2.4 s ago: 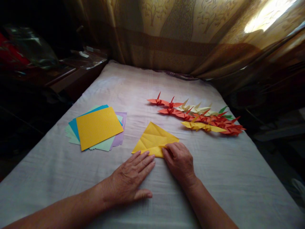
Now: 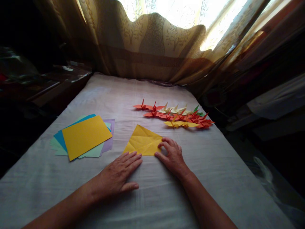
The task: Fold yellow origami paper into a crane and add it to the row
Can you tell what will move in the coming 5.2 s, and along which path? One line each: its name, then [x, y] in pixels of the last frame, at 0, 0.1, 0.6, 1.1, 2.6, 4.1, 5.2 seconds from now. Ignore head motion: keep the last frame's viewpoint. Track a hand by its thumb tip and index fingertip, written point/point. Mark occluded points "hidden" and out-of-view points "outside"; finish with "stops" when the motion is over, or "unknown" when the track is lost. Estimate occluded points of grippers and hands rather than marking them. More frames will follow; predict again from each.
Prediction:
creased yellow origami paper: [143, 141] [143, 142] [143, 142] [142, 141] [136, 139] [133, 140] [131, 139]
left hand: [139, 188]/[143, 161] [138, 188]/[143, 161] [128, 185]/[134, 161] unknown
right hand: [157, 152]/[158, 147] [157, 152]/[158, 147] [157, 151]/[158, 147] [156, 151]/[158, 147] [150, 153]/[144, 147] [152, 147]/[151, 146] [153, 146]/[153, 148]

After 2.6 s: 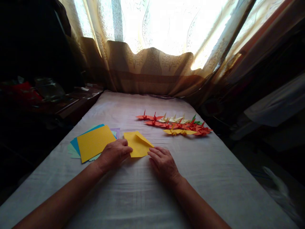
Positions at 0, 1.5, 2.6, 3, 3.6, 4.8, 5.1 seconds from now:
left hand: [130, 153]/[132, 154] [129, 155]/[132, 152] [144, 170]/[146, 158] [144, 170]/[146, 158] [144, 170]/[146, 158] [146, 169]/[147, 156] [147, 171]/[147, 156]
right hand: [150, 158]/[145, 153] [153, 153]/[151, 153] stops

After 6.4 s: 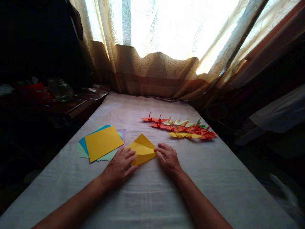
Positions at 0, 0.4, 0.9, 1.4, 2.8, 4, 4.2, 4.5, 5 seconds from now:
creased yellow origami paper: [142, 149] [144, 156] [146, 159] [146, 154] stops
left hand: [136, 167]/[138, 160] [138, 178]/[144, 168] [145, 181]/[143, 171] [140, 175]/[147, 170] [138, 161]/[143, 149] [147, 179]/[149, 162] [147, 180]/[150, 162] [147, 179]/[150, 161] [146, 186]/[149, 163]
right hand: [158, 152]/[154, 150] [155, 157]/[151, 147] [154, 149]/[152, 144] [159, 158]/[157, 148] [159, 156]/[161, 148] [148, 175]/[147, 157] [148, 175]/[148, 157] [148, 175]/[148, 157] [152, 179]/[150, 160]

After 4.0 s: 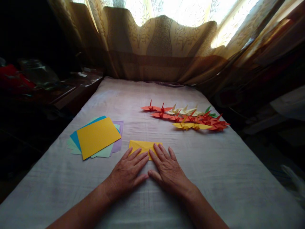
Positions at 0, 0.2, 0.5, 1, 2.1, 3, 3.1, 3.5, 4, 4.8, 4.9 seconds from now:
creased yellow origami paper: [145, 149] [146, 149] [146, 149] [147, 150] [149, 151] [153, 147] [154, 146] [154, 151] [152, 151] [152, 145] [150, 145]
left hand: [147, 176]/[150, 157] [147, 176]/[150, 157] [147, 176]/[151, 156] [146, 184]/[149, 158] [139, 160]/[141, 153] [136, 146]/[133, 130] [138, 148]/[138, 134] [151, 175]/[154, 154] [147, 169]/[153, 152] [143, 152]/[142, 135] [143, 153]/[145, 136]
right hand: [149, 170]/[148, 151] [148, 171]/[148, 151] [148, 171]/[148, 151] [152, 175]/[151, 154] [160, 164]/[157, 153] [170, 149]/[166, 149] [171, 147]/[167, 146] [163, 156]/[160, 148] [164, 159]/[159, 157] [158, 149]/[156, 147] [157, 147]/[156, 142]

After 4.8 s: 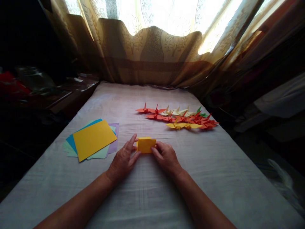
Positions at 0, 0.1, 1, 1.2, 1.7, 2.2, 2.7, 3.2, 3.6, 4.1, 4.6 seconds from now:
left hand: [138, 152]/[136, 136] [138, 153]/[139, 137] [148, 167]/[150, 150] [148, 168]/[150, 150] [148, 167]/[149, 151] [147, 170]/[149, 152] [136, 168]/[140, 156] [136, 162]/[140, 155] [134, 160]/[137, 158] [136, 163]/[140, 153] [136, 162]/[140, 153]
right hand: [153, 149]/[150, 147] [152, 147]/[150, 142] [151, 145]/[150, 137] [151, 145]/[149, 139] [150, 146]/[149, 142] [150, 148]/[149, 141] [150, 148]/[148, 141] [143, 157]/[140, 145] [149, 159]/[149, 144] [149, 158]/[149, 144] [150, 155]/[150, 143]

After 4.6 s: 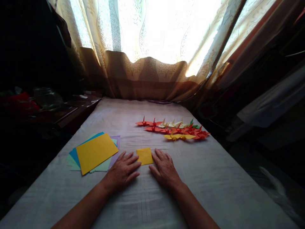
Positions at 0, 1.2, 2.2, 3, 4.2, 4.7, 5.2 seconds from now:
left hand: [138, 174]/[141, 164] [133, 169]/[138, 161] [146, 151]/[140, 158] [134, 147]/[133, 147] [137, 161]/[142, 155] [135, 157]/[140, 155] [138, 158]/[141, 154]
right hand: [151, 167]/[151, 154] [152, 162]/[150, 154] [146, 163]/[149, 148] [156, 152]/[156, 143] [154, 162]/[149, 157] stops

